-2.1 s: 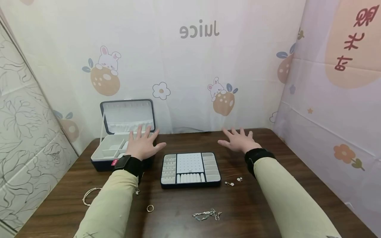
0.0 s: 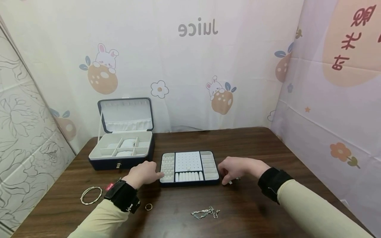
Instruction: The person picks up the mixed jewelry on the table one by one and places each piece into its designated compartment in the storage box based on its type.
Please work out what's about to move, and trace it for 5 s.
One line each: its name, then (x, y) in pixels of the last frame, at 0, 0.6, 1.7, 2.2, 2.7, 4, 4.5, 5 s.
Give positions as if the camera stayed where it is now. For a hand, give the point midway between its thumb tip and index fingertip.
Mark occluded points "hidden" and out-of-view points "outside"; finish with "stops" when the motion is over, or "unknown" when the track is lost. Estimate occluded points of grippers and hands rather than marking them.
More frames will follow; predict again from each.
small pearl earring: (230, 182) (230, 182) (228, 181) (224, 175) (219, 168) (208, 162) stops
left hand: (164, 176) (165, 181) (163, 185) stops
right hand: (229, 182) (230, 183) (231, 180) (229, 172) (224, 165) (211, 160) (208, 160) (206, 161)

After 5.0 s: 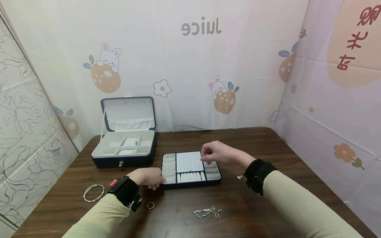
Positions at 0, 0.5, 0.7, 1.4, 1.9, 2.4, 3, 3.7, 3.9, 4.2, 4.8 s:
right hand: (209, 160) (208, 162) (207, 162) (207, 163) (206, 164) (206, 164) (205, 165) (205, 167) stops

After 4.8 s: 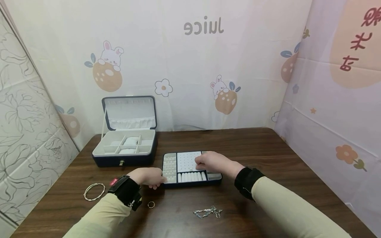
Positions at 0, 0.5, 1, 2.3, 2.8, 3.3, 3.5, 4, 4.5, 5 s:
right hand: (205, 169) (206, 168) (218, 162) (240, 173) (243, 177) (244, 176) (244, 176) (244, 175) stops

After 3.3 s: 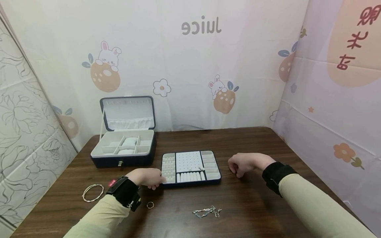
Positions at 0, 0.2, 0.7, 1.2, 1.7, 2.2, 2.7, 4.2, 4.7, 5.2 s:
small pearl earring: hidden hidden hidden (238, 175) (237, 174) (233, 169) (229, 162) (219, 155) (217, 155) (216, 153)
right hand: (243, 176) (243, 175) (243, 174) (242, 174) (241, 172) (239, 166) (235, 162) (226, 156) (224, 154) (221, 152)

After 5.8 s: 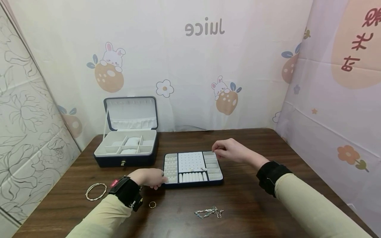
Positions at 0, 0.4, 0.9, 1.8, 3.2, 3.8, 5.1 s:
small pearl earring: (214, 153) (212, 154) (211, 153) (209, 157) (206, 164) (205, 164) (202, 165)
right hand: (220, 153) (218, 153) (217, 151) (214, 155) (210, 160) (209, 162) (207, 162)

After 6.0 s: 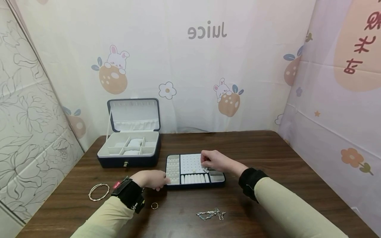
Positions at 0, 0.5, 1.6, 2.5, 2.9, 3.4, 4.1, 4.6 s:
right hand: (208, 165) (208, 166) (208, 167) (212, 159) (221, 158) (223, 163) stops

